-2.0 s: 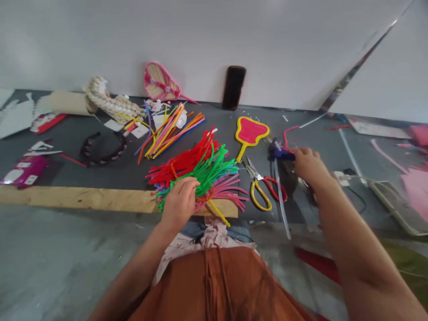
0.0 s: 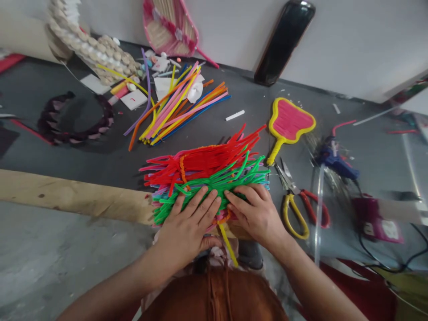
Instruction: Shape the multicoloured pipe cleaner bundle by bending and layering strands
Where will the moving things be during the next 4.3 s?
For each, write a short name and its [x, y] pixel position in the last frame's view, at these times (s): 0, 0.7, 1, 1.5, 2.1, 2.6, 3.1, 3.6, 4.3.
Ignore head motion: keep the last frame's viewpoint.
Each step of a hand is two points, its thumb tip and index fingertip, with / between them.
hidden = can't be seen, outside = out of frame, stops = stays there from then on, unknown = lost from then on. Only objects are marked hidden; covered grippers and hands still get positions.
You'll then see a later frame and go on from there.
multicoloured pipe cleaner bundle: [206, 181] [206, 180] [207, 181] [207, 178] [207, 181] [205, 180] [208, 186] [208, 188] [210, 192]
left hand: [223, 239]/[221, 201] [226, 238]/[221, 200] [225, 239]/[223, 203] [224, 238]/[223, 203] [222, 239]/[223, 203] [225, 240]/[224, 201] [205, 191]/[210, 164] [209, 188]/[198, 158] [217, 157]/[214, 155]
right hand: [230, 202]/[223, 192] [237, 197]/[223, 190] [236, 201]/[230, 199] [235, 199]/[230, 198] [235, 199]/[229, 198] [211, 212]/[216, 179] [218, 173]/[208, 152] [212, 183]/[220, 158] [272, 156]/[258, 131]

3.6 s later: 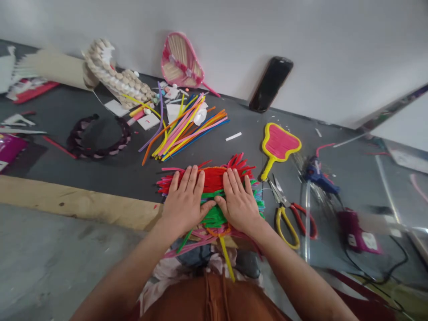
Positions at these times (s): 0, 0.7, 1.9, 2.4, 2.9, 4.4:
multicoloured pipe cleaner bundle: [211, 200] [214, 203] [206, 194] [206, 193] [210, 198] [219, 207]
left hand: [212, 199]/[203, 172] [219, 173]/[216, 170] [215, 174]/[217, 173] [214, 173]/[216, 174] [219, 172]/[222, 175] [231, 179]/[234, 182]
right hand: [215, 195]/[222, 173] [264, 175]/[252, 156] [251, 172]/[250, 169] [235, 169]/[227, 164] [237, 167]/[231, 170] [242, 175]/[236, 176]

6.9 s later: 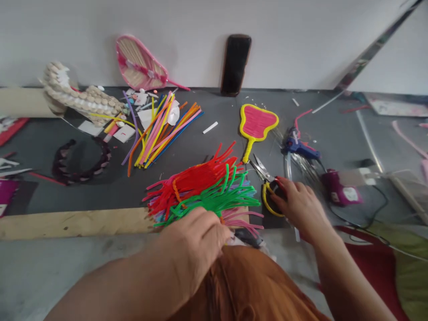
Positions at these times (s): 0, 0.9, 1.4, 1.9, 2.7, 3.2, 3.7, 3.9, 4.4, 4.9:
multicoloured pipe cleaner bundle: [203, 193] [204, 195] [204, 194] [202, 198] [197, 208] [197, 200] [197, 200] [197, 200] [195, 200] [197, 197]
scissors with red and yellow handles: [270, 185] [280, 180] [326, 175] [293, 207] [271, 181] stops
left hand: [214, 238]/[219, 241] [215, 198]/[211, 195] [214, 195]/[212, 191] unknown
right hand: [274, 193]/[278, 180] [276, 185]/[281, 175] [322, 178]/[298, 162] [286, 222]/[273, 193] [215, 208]/[192, 185] [209, 191]/[204, 176] [213, 217]/[202, 195] [215, 214]/[204, 188] [206, 197]/[192, 180] [202, 188]/[203, 167]

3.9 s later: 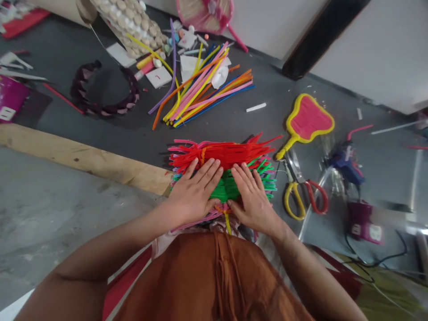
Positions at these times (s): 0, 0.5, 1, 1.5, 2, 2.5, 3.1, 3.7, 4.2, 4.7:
multicoloured pipe cleaner bundle: [222, 178] [228, 179] [222, 175] [228, 189] hidden [226, 189] [217, 168] stops
left hand: [220, 198]/[222, 169] [229, 191]/[230, 163] [224, 186]/[219, 149] [209, 165]/[208, 151] unknown
right hand: [230, 198]/[230, 169] [238, 180]/[226, 155] [225, 168]/[233, 147] [241, 167]/[238, 155] unknown

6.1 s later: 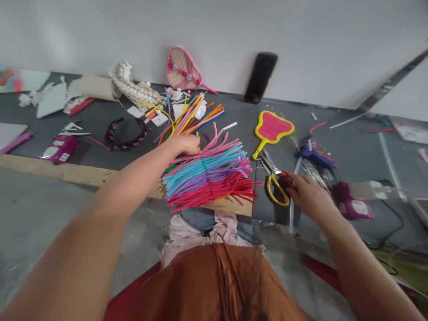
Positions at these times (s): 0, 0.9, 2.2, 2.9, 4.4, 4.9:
multicoloured pipe cleaner bundle: [209, 175] [218, 119] [203, 182] [200, 181] [203, 173] [202, 172]
scissors with red and yellow handles: [276, 178] hidden [265, 247] [252, 238] [268, 223] [266, 182]
left hand: [199, 153]/[199, 152] [207, 100]/[212, 84] [215, 208]/[222, 199] [212, 207]/[220, 200] stops

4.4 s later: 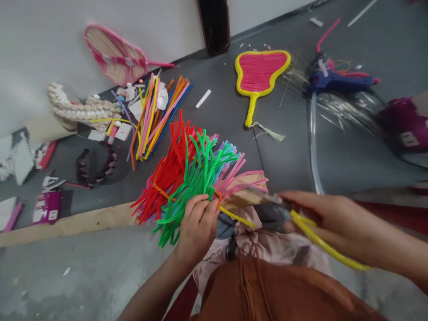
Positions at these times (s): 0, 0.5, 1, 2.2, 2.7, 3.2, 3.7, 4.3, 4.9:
multicoloured pipe cleaner bundle: [189, 177] [189, 176] [187, 178] [193, 183] [194, 184] [191, 184] [191, 182] [190, 183] [175, 188]
scissors with red and yellow handles: [294, 214] [278, 155] stops
left hand: [217, 208]/[219, 199] [214, 210]/[218, 201] [212, 214]/[218, 206] [221, 218]/[222, 201] [223, 217]/[225, 198] [217, 214]/[221, 201] [218, 215]/[222, 202] [218, 214]/[221, 200] [209, 203]/[209, 204]
right hand: [282, 220]/[274, 199] [255, 183]/[246, 183] [224, 194]/[226, 194] [229, 187]/[231, 187] [226, 186]/[226, 189] [238, 186]/[233, 184] [225, 186]/[227, 188] [230, 187]/[228, 188] [232, 193]/[210, 181]

